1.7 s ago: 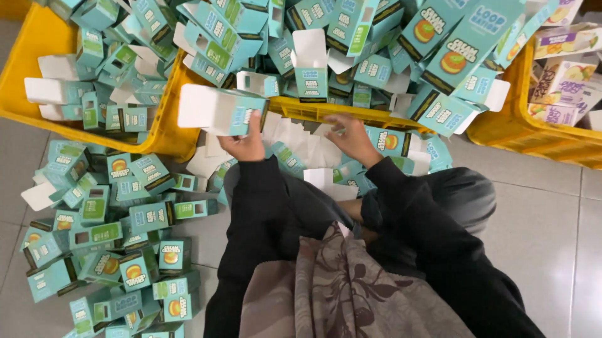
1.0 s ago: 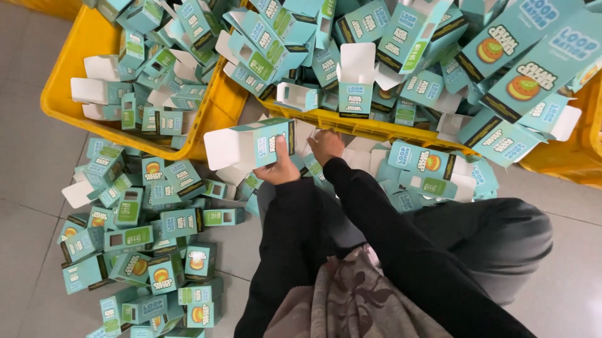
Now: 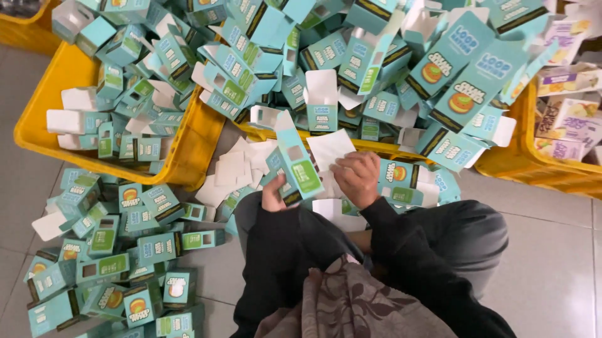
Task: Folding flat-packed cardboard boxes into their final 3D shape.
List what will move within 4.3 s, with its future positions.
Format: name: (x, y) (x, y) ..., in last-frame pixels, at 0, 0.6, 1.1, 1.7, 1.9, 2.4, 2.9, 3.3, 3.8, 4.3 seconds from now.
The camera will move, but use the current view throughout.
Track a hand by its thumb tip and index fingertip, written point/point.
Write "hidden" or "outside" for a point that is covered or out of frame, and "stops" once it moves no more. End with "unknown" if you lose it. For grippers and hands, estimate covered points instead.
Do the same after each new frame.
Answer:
teal cardboard box: (294, 164) (322, 174) (312, 170) (326, 164) (336, 163) (339, 160) (338, 157) (339, 155) (339, 155) (346, 153)
white cardboard insert: (330, 148) (356, 156) (345, 160) (393, 162) (364, 167) hidden hidden hidden hidden hidden
left hand: (277, 168)/(292, 167) (319, 192)/(311, 162) (299, 176)/(299, 161) (339, 173)/(319, 153) (348, 172)/(330, 151) (343, 165)/(331, 146) (344, 163)/(331, 145) (344, 158)/(329, 143) (344, 157)/(334, 142) (343, 158)/(336, 143)
right hand: (333, 162)/(332, 168) (360, 161)/(363, 147) (346, 180)/(347, 151) (406, 176)/(399, 160) (386, 171)/(360, 168) (360, 163)/(346, 161) (355, 160)/(341, 164) (349, 161)/(338, 165) (343, 155)/(343, 166) (346, 162)/(334, 155)

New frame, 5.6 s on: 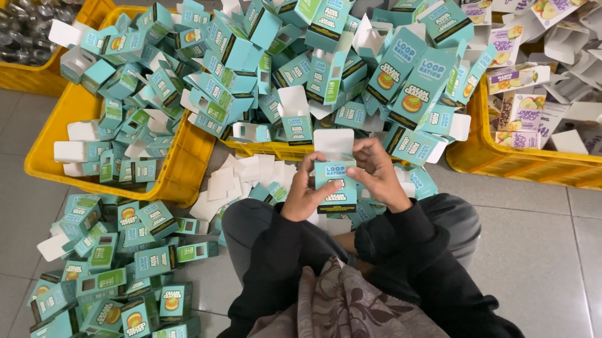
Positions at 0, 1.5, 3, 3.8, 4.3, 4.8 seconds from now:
teal cardboard box: (335, 184) (335, 175) (343, 181) (354, 177) (350, 178) (345, 177)
left hand: (338, 185)/(325, 161) (352, 193)/(300, 142) (361, 203)/(318, 142) (373, 200)/(341, 144) (369, 200)/(337, 148) (365, 198)/(329, 146)
right hand: (349, 169)/(353, 153) (343, 150)/(333, 145) (337, 174)/(331, 155) (348, 169)/(353, 157) stops

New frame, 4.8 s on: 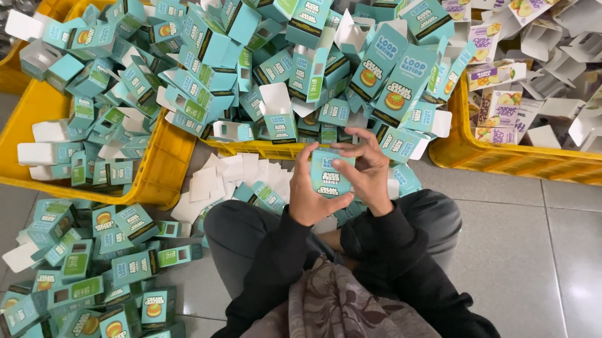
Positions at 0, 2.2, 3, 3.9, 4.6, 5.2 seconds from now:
teal cardboard box: (404, 88) (414, 71) (217, 151) (207, 176) (282, 186) (314, 192)
white cardboard insert: hidden hidden hidden hidden (326, 160) (339, 163)
left hand: (351, 194)/(314, 142) (87, 277)/(92, 294) (225, 152)/(212, 145) (184, 185)/(221, 149) (271, 187)/(294, 173) (291, 190)/(313, 178)
right hand: (334, 162)/(340, 156) (441, 58)/(445, 65) (329, 180)/(326, 167) (258, 178)/(260, 165) (343, 168)/(334, 176) (334, 182)/(342, 159)

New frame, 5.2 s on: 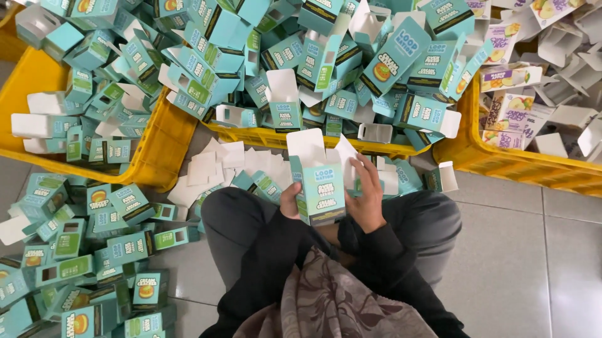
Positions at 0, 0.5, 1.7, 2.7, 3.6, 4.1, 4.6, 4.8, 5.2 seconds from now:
teal cardboard box: (319, 188) (304, 171) (324, 173) (314, 165) (339, 177) (337, 188) stops
white cardboard insert: (347, 160) (427, 140) hidden hidden hidden hidden hidden hidden hidden
left hand: (294, 184)/(317, 172) (308, 205)/(310, 155) (332, 202)/(334, 147) (312, 200)/(328, 144) (343, 178)/(327, 136) (336, 186)/(329, 150) (335, 183)/(330, 168) (338, 189)/(314, 154) (351, 199)/(313, 151)
right hand: (341, 180)/(351, 157) (428, 156)/(434, 135) (338, 184)/(329, 184) (336, 182)/(323, 168) (350, 177)/(346, 168) (341, 191)/(348, 157) (341, 192)/(373, 175) (342, 184)/(376, 167) (342, 185)/(369, 181)

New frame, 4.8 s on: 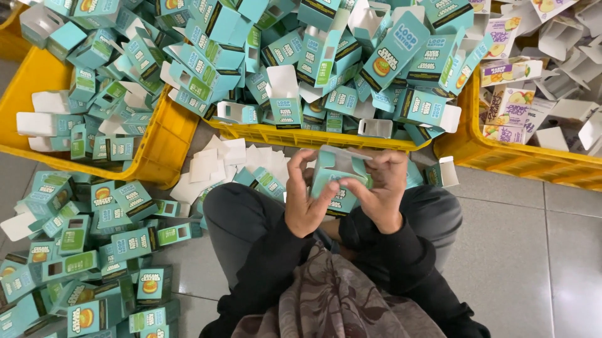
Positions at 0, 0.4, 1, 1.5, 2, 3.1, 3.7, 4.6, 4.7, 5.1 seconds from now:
teal cardboard box: (439, 174) (439, 174) (439, 174) (439, 174) (439, 174) (439, 174) (439, 174) (433, 165) (430, 166) (451, 158)
left hand: (337, 186)/(314, 152) (350, 197)/(314, 149) (355, 205)/(313, 143) (350, 199)/(313, 140) (345, 194)/(305, 138) (357, 191)/(327, 148) (357, 187)/(322, 150) unknown
right hand: (342, 182)/(376, 165) (342, 183)/(368, 178) (345, 165)/(339, 153) (342, 162)/(334, 152) (333, 176)/(332, 148) (337, 170)/(339, 152) (337, 167)/(346, 159) (426, 162)/(443, 162) (435, 159)/(446, 161) (466, 155)/(488, 125)

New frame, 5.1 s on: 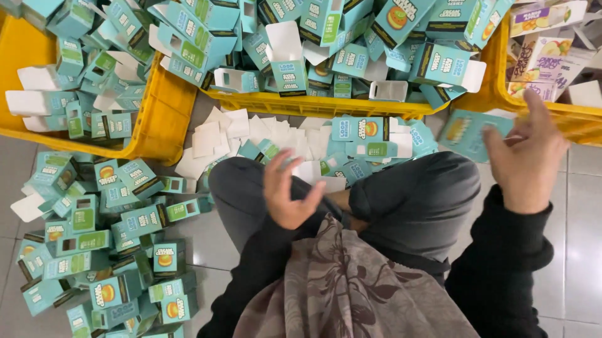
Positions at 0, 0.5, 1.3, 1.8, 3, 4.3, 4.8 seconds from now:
teal cardboard box: (475, 135) (301, 94) (324, 106) (348, 162) (339, 131) stops
white cardboard insert: hidden hidden (354, 133) (385, 105) (408, 109) hidden hidden
left hand: (317, 182)/(296, 156) (332, 120)/(308, 79) (332, 131)/(319, 107) (334, 176)/(340, 149) (346, 153)/(333, 119) (343, 145)/(335, 116) (349, 142)/(333, 121)
right hand: (492, 131)/(523, 95) (352, 121)/(359, 101) (355, 145)/(359, 134) (384, 128)/(407, 91) (428, 118)/(432, 103) (353, 134)/(340, 130) (353, 133)/(340, 127)

